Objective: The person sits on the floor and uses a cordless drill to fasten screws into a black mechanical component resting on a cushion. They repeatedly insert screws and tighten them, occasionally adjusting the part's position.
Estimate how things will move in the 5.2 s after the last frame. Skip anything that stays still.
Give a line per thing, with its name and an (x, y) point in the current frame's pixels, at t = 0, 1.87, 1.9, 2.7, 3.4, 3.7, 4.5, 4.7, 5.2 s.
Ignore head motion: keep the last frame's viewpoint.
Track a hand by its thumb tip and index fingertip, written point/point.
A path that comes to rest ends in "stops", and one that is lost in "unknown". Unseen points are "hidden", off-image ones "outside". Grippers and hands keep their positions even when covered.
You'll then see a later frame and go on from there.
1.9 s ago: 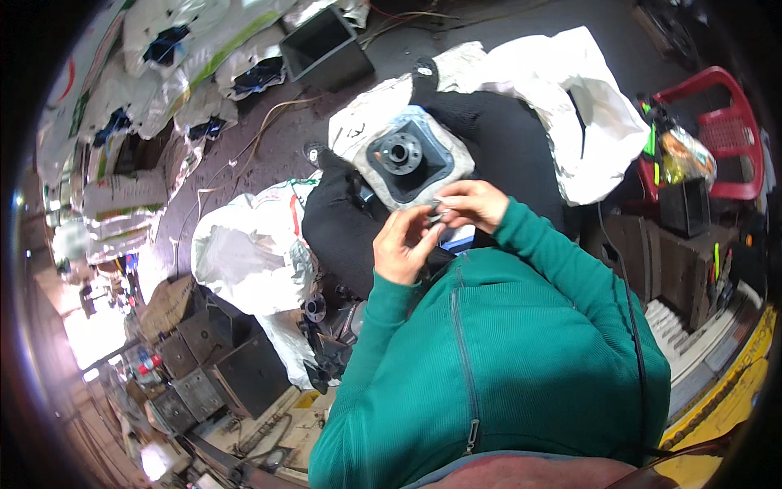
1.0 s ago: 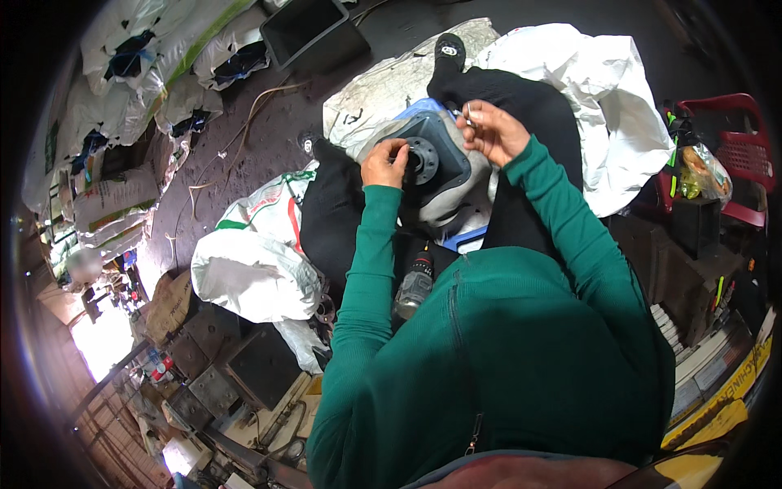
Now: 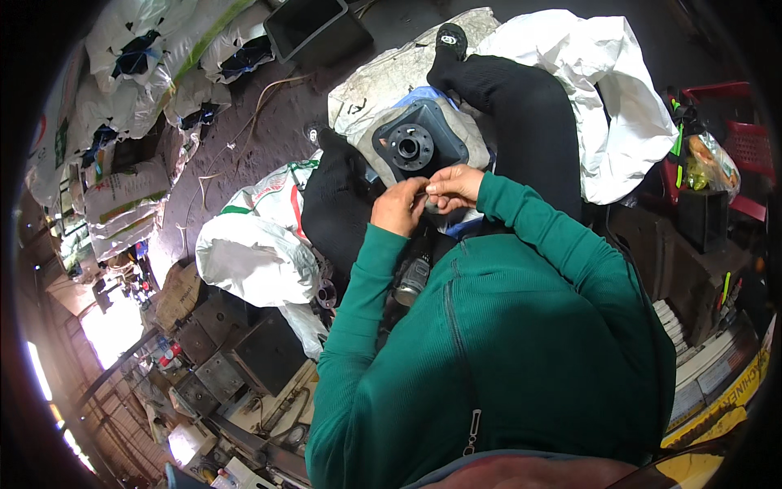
cordless drill: (413, 279) (413, 279) (413, 279) (413, 279) (408, 273) (384, 262) (356, 159) (358, 158) (366, 151)
small silver screws: (429, 196) hidden hidden (455, 154) hidden hidden hidden hidden hidden
left hand: (425, 199)/(427, 184) (438, 181)/(437, 168) (441, 182)/(442, 170) (421, 158)/(421, 137) (401, 295)/(394, 261) (395, 282)/(374, 251) (378, 176)/(361, 162) (378, 175)/(362, 162) (381, 177)/(373, 151)
right hand: (429, 186)/(428, 191) (442, 161)/(433, 159) (440, 161)/(431, 159) (455, 142)/(444, 143) (443, 116)/(429, 113) (430, 120)/(424, 123) (403, 134)/(411, 139) (404, 134)/(411, 139) (409, 125)/(413, 135)

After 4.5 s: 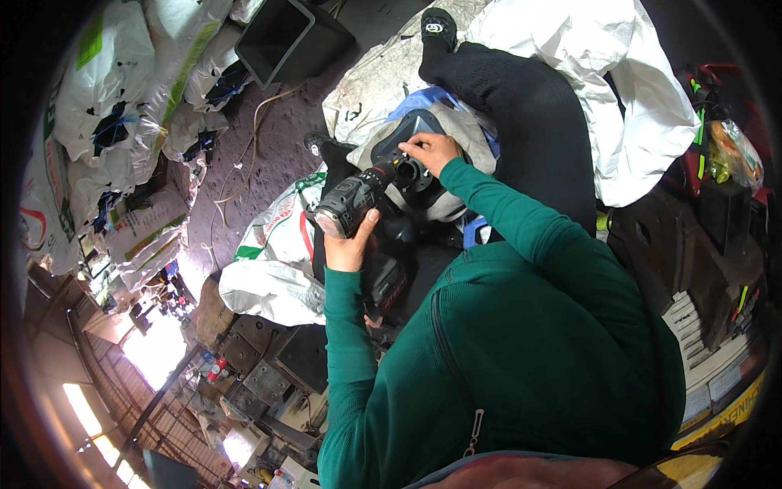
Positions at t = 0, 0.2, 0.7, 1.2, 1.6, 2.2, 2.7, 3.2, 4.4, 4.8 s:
cordless drill: (352, 200) (354, 199) (363, 189) (369, 176) (363, 193) (381, 224) (387, 213) (394, 206) (359, 240) (365, 237)
left hand: (377, 214)/(358, 198) (377, 212)/(359, 198) (381, 211)/(368, 186) (376, 208)/(364, 185) (381, 218)/(366, 195) (399, 238)/(385, 218) (378, 247)/(376, 213) (394, 235)/(385, 209) (383, 255)/(369, 238) (382, 252)/(369, 232)
right hand: (401, 150)/(411, 151) (402, 149)/(410, 152) (404, 140)/(411, 147) (405, 144)/(413, 154) (403, 142)/(407, 144) (420, 178)/(418, 171) (421, 178)/(417, 172) (402, 150)/(416, 156) (405, 189)/(401, 181) (404, 193)/(402, 184)

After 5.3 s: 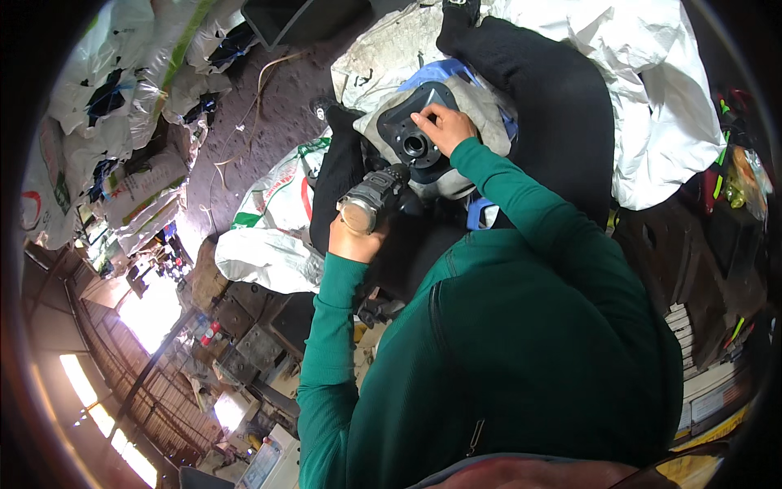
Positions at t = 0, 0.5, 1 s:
cordless drill: (371, 199) (380, 195) (391, 189)
left hand: (385, 220)/(373, 200) (390, 219)/(376, 198) (412, 220)/(386, 195)

